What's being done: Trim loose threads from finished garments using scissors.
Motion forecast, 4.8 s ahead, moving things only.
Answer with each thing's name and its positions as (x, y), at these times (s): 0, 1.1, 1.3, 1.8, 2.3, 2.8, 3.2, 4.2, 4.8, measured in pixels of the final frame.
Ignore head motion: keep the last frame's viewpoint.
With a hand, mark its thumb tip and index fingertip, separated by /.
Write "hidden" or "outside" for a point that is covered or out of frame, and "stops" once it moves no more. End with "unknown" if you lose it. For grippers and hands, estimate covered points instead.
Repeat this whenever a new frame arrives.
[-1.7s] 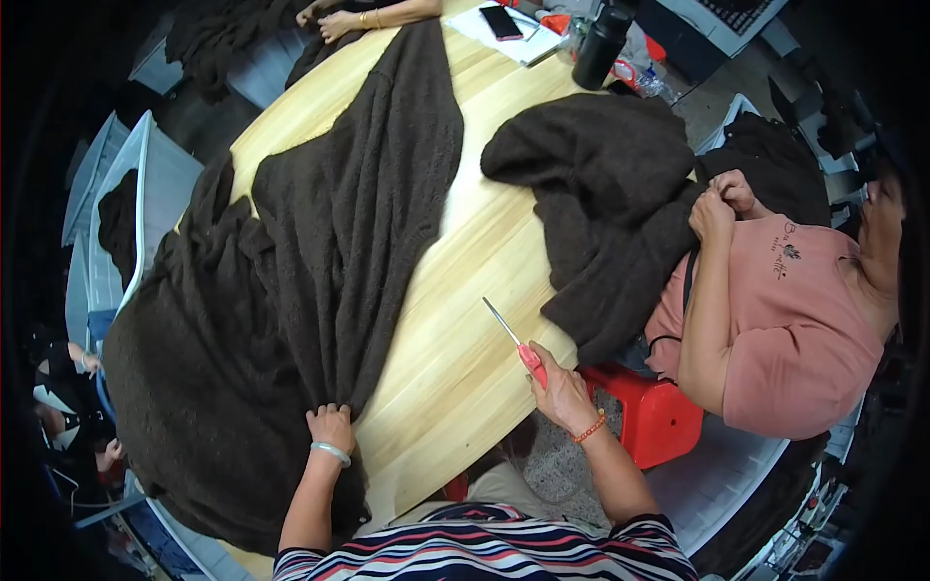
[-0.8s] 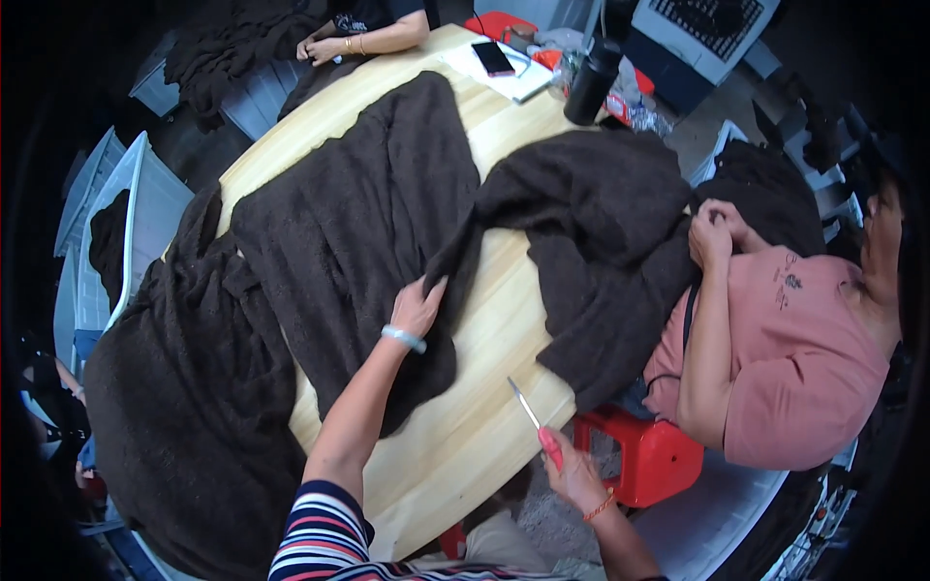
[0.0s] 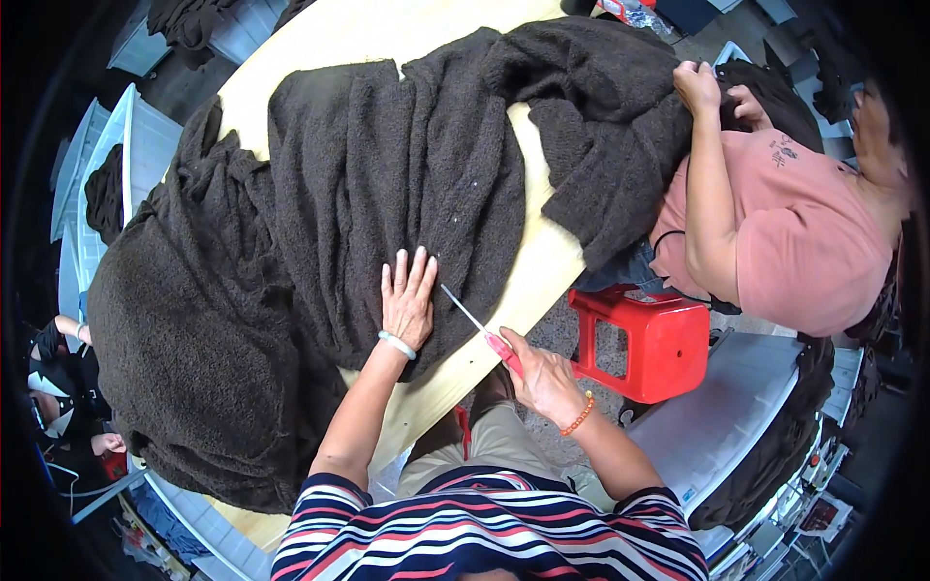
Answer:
red-handled tool with metal shaft: (494, 341) (479, 343) (477, 329) (503, 347) (493, 279) (513, 328) (492, 355) (486, 290) (506, 246)
dark brown knit cardigan: (395, 203) (394, 200) (393, 199) (400, 199) (402, 190) (390, 194) (388, 199) (392, 203) (413, 221)
left hand: (422, 296)/(433, 257) (443, 306)/(446, 283) (438, 309)/(438, 289) (448, 281)/(450, 251) (463, 243)/(459, 207) (458, 252)/(447, 210) (456, 305)/(444, 263) (455, 314)/(447, 284) (499, 284)/(496, 249)
right hand: (513, 365)/(509, 329) (492, 370)/(498, 339) (490, 356)/(497, 325) (515, 372)/(516, 337) (507, 308)/(513, 278) (524, 353)/(523, 328) (512, 380)/(511, 356) (502, 316)/(500, 289) (522, 273)/(522, 248)

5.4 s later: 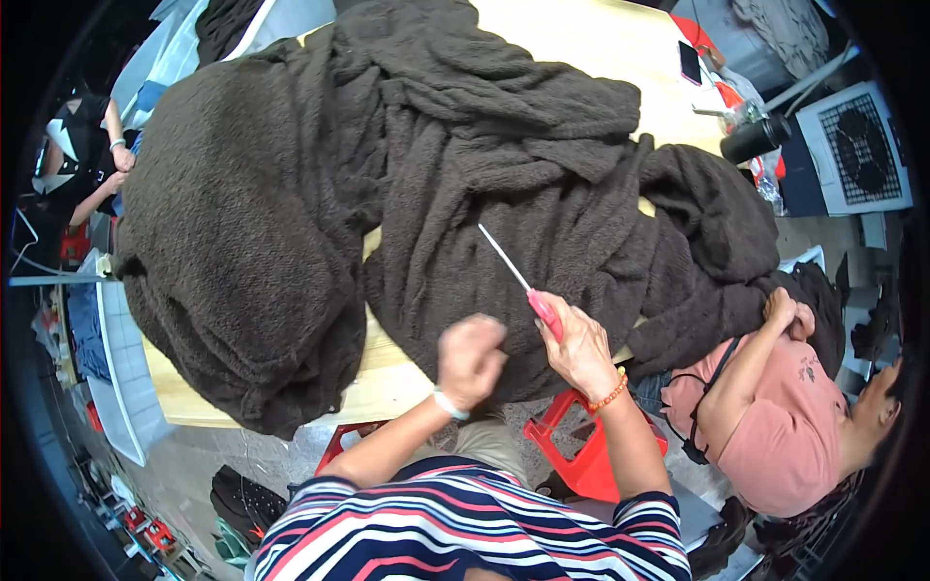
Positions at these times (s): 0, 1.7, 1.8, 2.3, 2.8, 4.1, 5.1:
red-handled tool with metal shaft: (536, 299) (529, 352) (500, 311) (530, 362) (533, 363) (517, 375) (469, 360)
dark brown knit cardigan: (509, 269) (532, 279) (530, 279) (522, 278) (527, 280) (518, 285) (501, 284)
left hand: (502, 361)/(497, 328) (461, 297)/(454, 269) (461, 298)/(456, 280) (462, 303)/(460, 280) (471, 314)/(471, 300) (405, 278)/(393, 251) (434, 298)/(430, 261)
right hand: (542, 323)/(542, 292) (541, 375)/(541, 352) (515, 335)/(517, 316) (543, 385)/(546, 369) (545, 387)/(542, 361) (524, 393)/(520, 370) (476, 388)/(486, 383)

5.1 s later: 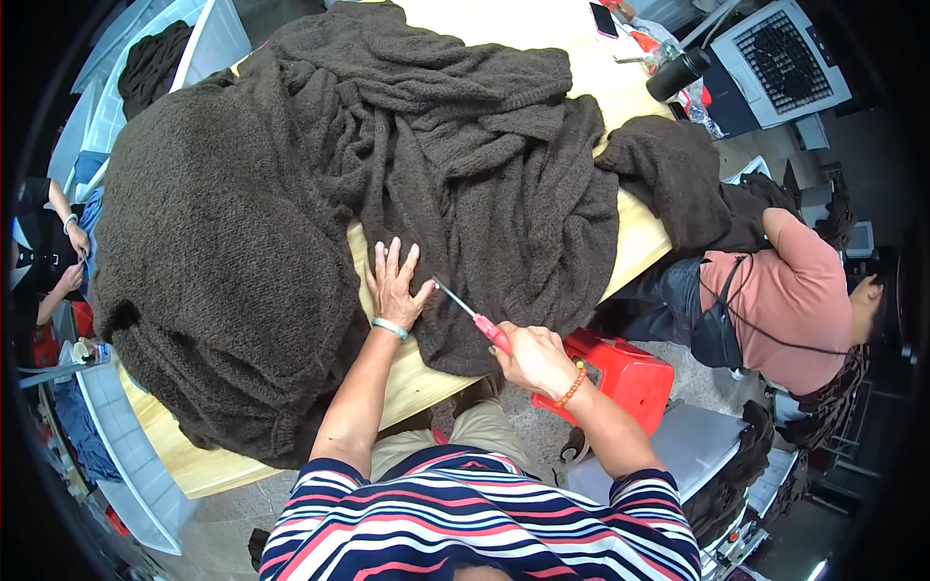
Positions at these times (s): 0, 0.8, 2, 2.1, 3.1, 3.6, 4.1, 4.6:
red-handled tool with metal shaft: (484, 324) (486, 361) (511, 328) (513, 330) (549, 311) (530, 283) (691, 243) (746, 141)
dark brown knit cardigan: (494, 247) (492, 250) (491, 251) (493, 252) (487, 250) (521, 224) (600, 203) (646, 164)
dark brown knit cardigan: (436, 84) (436, 84) (436, 84) (436, 84) (436, 84) (436, 84) (436, 99) (409, 143)
left hand: (428, 282)/(417, 247) (443, 305)/(429, 265) (449, 328)/(449, 300) (450, 329)/(450, 299) (458, 348)/(443, 299) (531, 375)/(549, 355) (464, 142)/(461, 113) (414, 279)/(405, 258)
right hand: (499, 348)/(505, 341) (494, 380)/(503, 373) (523, 347)/(520, 328) (523, 349)/(521, 328) (547, 333)/(554, 320) (521, 319)/(543, 268) (662, 268)/(675, 238) (720, 145)/(738, 141)

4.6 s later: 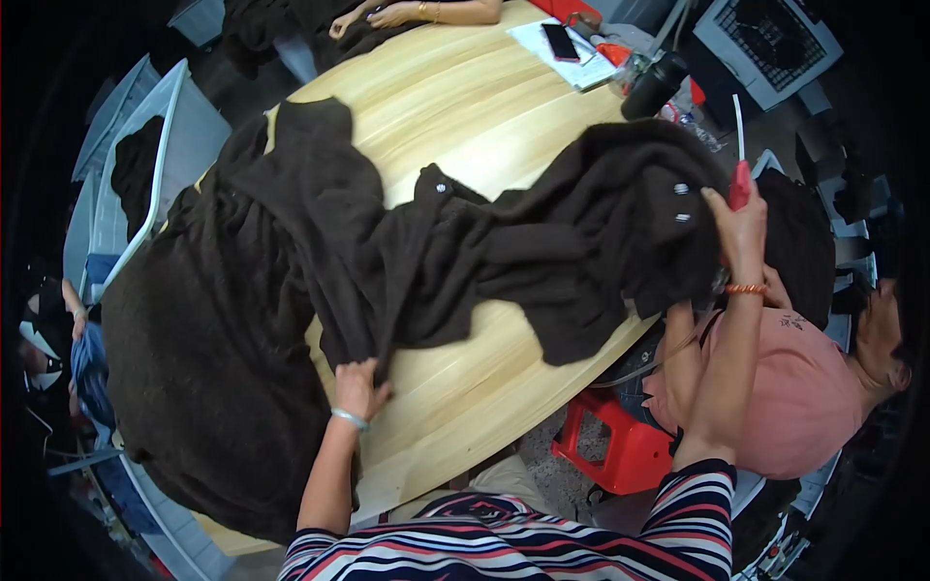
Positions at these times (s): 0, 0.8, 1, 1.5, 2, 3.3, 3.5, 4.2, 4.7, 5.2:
red-handled tool with metal shaft: (741, 174) (538, 396) (538, 412) (527, 426) (515, 412) (524, 405) (523, 416) (494, 460) (505, 444) (515, 422)
dark brown knit cardigan: (610, 240) (633, 223) stops
dark brown knit cardigan: (356, 254) (373, 329) (370, 361) (369, 285) (396, 279) (412, 270) (406, 279) stops
left hand: (385, 386)/(374, 367) (411, 461)/(415, 448) (439, 479)/(443, 459) (397, 346)/(388, 323) (470, 366)/(489, 339) (485, 333)/(490, 301) (481, 336)/(487, 305) (460, 386)/(465, 352) (463, 383)/(466, 361) (480, 337)/(491, 308)
right hand: (707, 190)/(731, 174) (528, 414)/(540, 401) (527, 429)/(543, 419) (518, 440)/(529, 422) (509, 425)/(521, 408) (518, 424)/(529, 420) (520, 432)/(528, 426) (498, 473)/(508, 465) (504, 456)/(513, 445) (519, 436)/(532, 434)

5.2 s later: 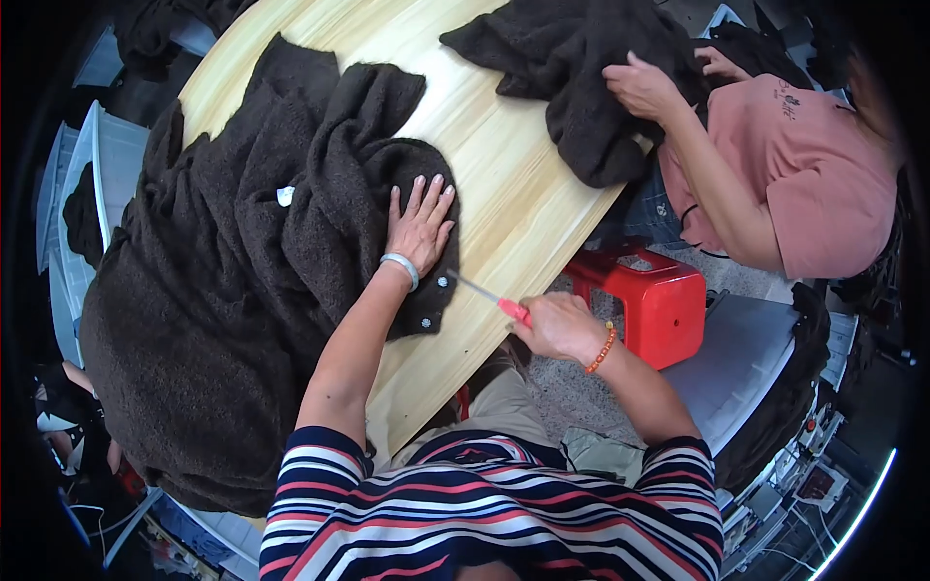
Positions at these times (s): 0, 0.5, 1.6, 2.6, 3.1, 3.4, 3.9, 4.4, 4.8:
red-handled tool with metal shaft: (507, 306) (499, 366) (413, 175) (380, 194) (353, 205) (352, 219) (337, 204) (376, 255) (349, 218)
dark brown knit cardigan: (344, 182) (318, 197) (333, 232) (344, 196) (337, 187) stops
left hand: (447, 223)/(450, 189) (446, 233)/(446, 204) (337, 283)/(307, 278) (392, 221)/(352, 194) (403, 223)/(374, 188) stops
right hand: (516, 321)/(531, 317) (506, 383)/(514, 364) (406, 200)/(410, 177) (382, 215)/(377, 189) (360, 217)/(372, 203) (360, 229)/(371, 214) (342, 213)/(355, 201) (391, 271)/(398, 239) (356, 228)/(368, 213)

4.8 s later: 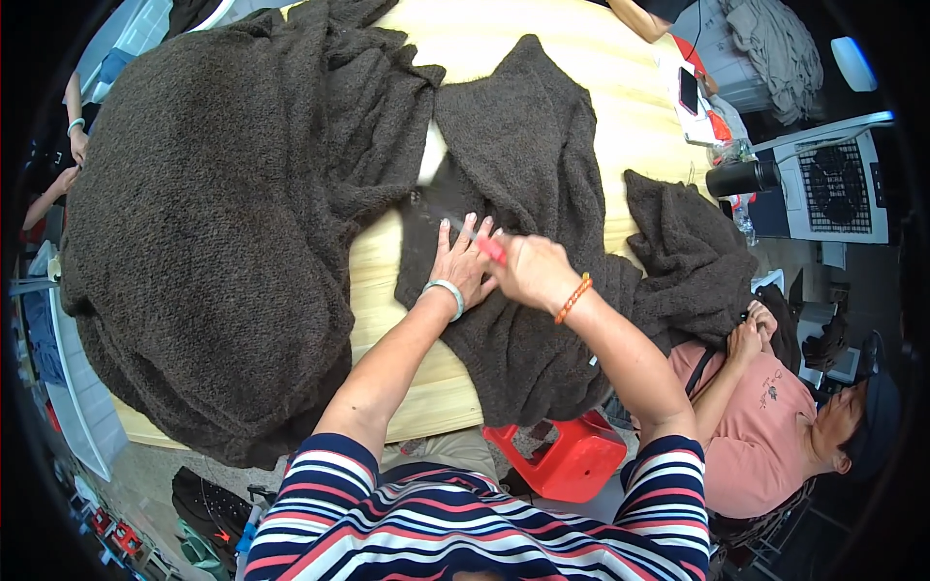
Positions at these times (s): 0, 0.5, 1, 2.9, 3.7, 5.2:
red-handled tool with metal shaft: (487, 247) (489, 260) (512, 281) (496, 257) (489, 318) (557, 401)
dark brown knit cardigan: (520, 228) (520, 228) (520, 228) (520, 228) (507, 243) (665, 298)
left hand: (496, 279)/(498, 232) (498, 276)/(501, 231) (476, 272)/(471, 231) (445, 238)/(436, 200) (407, 258)/(392, 228) (576, 227)/(578, 190)
right hand: (490, 262)/(500, 256) (490, 278)/(501, 265) (507, 296)/(513, 277) (497, 275)/(507, 266) (487, 335)/(492, 317) (548, 406)/(563, 384)

